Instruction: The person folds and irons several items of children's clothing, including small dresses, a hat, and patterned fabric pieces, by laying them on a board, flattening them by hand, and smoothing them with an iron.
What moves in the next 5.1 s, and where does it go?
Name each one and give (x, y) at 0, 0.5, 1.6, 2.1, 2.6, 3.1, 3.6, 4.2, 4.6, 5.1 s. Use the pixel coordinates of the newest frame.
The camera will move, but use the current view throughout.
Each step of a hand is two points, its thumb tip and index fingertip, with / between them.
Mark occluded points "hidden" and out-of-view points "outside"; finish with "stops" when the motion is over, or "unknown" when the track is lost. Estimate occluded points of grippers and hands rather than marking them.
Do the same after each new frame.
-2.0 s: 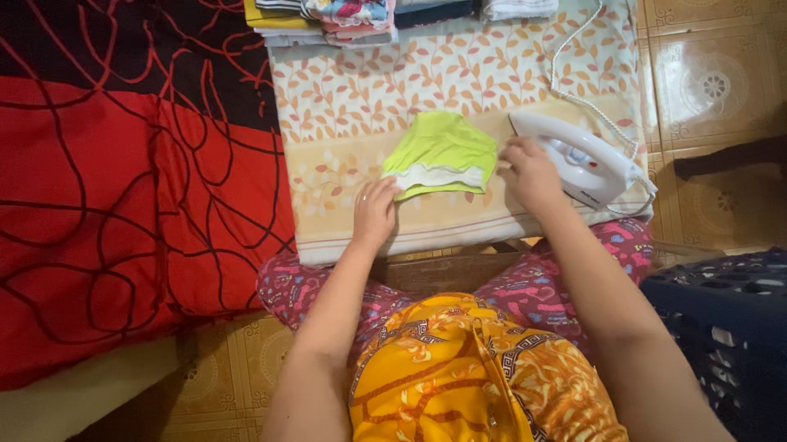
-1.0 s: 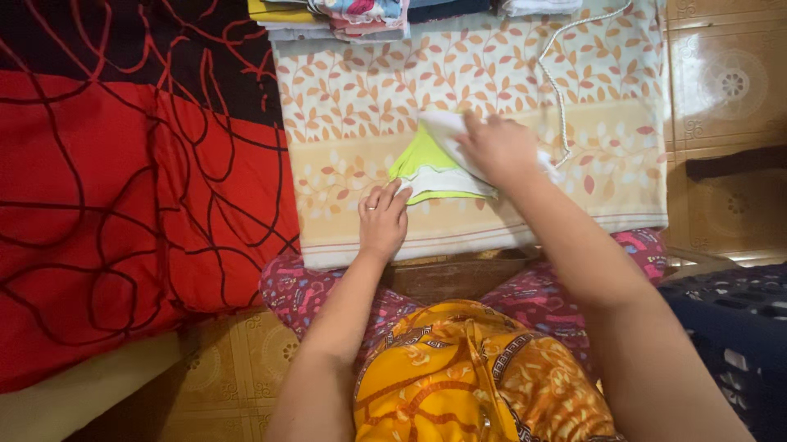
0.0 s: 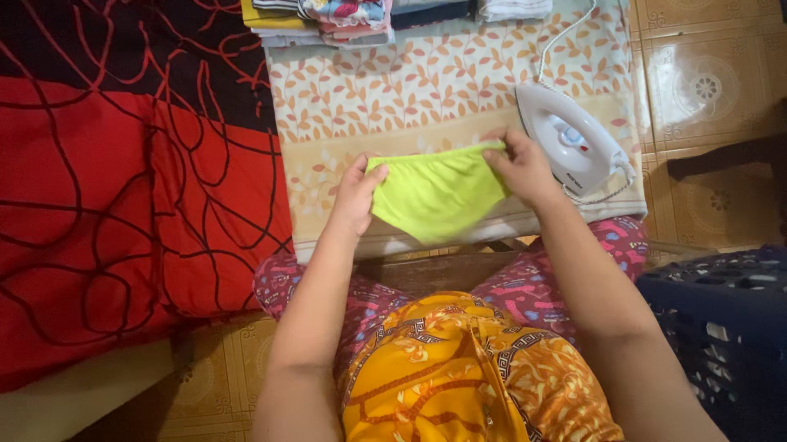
lime green child's underwear: (438, 190) (418, 175) (440, 160) (464, 157) (450, 148) outside outside outside stops
left hand: (386, 171)/(385, 160) (381, 218)/(373, 207) (422, 163)/(396, 145) (464, 194)/(452, 178) (426, 170)/(421, 156) (440, 174)/(427, 155) (441, 171)/(428, 152) (434, 161)/(427, 145) (684, 216)/(705, 207) outside
right hand: (485, 155)/(484, 144) (428, 220)/(424, 197) (460, 222)/(461, 192) (472, 204)/(479, 174) (447, 161)/(460, 121) outside (515, 6)/outside (569, 188)/(620, 151) (696, 363)/(757, 363) outside

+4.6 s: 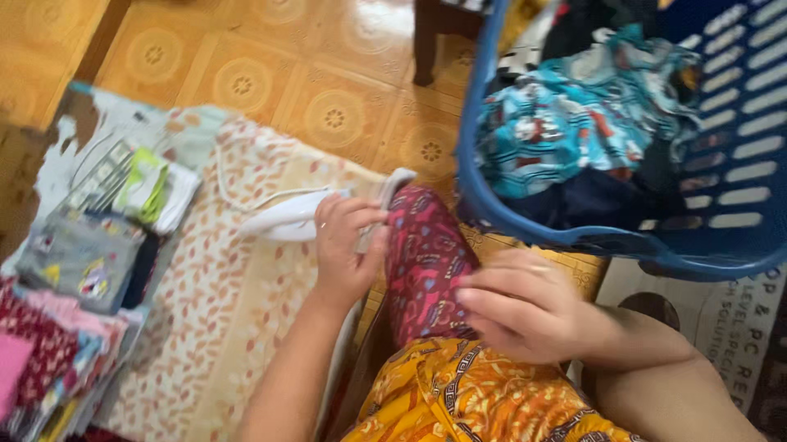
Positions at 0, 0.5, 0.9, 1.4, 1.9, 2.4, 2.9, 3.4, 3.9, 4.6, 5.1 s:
white electric iron: (295, 217) (295, 217) (295, 217) (295, 217) (295, 217) (317, 221) (309, 226) stops
teal bear-print garment: (578, 113) (644, 134) (602, 79) (407, 272) (320, 348) (308, 354) (309, 353) (260, 370) (250, 419) (274, 430) (192, 357)
left hand: (380, 225)/(378, 213) (580, 190)/(596, 132) (515, 121)/(514, 110) (341, 376)/(364, 346) outside (345, 372)/(325, 367) (310, 390)/(305, 391) (273, 340)/(260, 333) outside outside outside
right hand: (471, 312)/(472, 291) (597, 271)/(630, 245) (591, 264)/(615, 242) (377, 276)/(373, 259) (332, 277)/(318, 279) (322, 203)/(309, 199) (335, 274)/(315, 254) (256, 334)/(226, 331) (289, 338)/(271, 337) (355, 359)/(336, 347) (243, 171)/(224, 173)

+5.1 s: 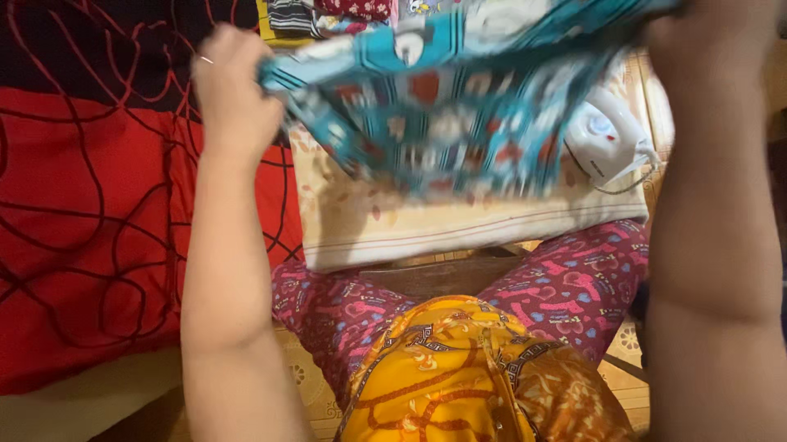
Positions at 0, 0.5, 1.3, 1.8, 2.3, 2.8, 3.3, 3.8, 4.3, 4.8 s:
white electric iron: (605, 135) (605, 135) (605, 135) (591, 132) (419, 202) (408, 203) (551, 174) (434, 148) (351, 103) (453, 173)
teal bear-print garment: (455, 98) (437, 128) (429, 158) (438, 154) stops
left hand: (285, 94)/(276, 70) (334, 207)/(333, 194) (352, 252)/(352, 250) (363, 230)/(310, 197) (337, 217)/(323, 213) (330, 218)/(320, 204) (367, 204)/(359, 183) (368, 204)/(346, 181) stops
right hand: (661, 35)/(657, 18) (572, 189)/(569, 176) (572, 204)/(574, 200) (607, 131)/(621, 103) (432, 210)/(419, 192) (412, 219)/(400, 201) (564, 176)/(568, 159) (444, 154)/(443, 136) (345, 109)/(351, 87) (461, 191)/(459, 169)

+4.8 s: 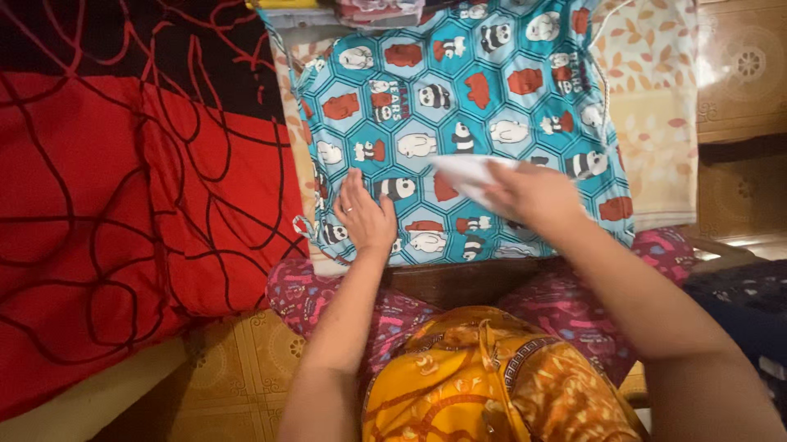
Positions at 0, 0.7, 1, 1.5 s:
white electric iron: (489, 184) (479, 144) (418, 90) (576, 53)
left hand: (383, 196)/(355, 170) (434, 174)/(404, 145) stops
right hand: (489, 192)/(488, 166) (478, 147)/(478, 121) (402, 92)/(403, 66) (584, 40)/(599, 23)

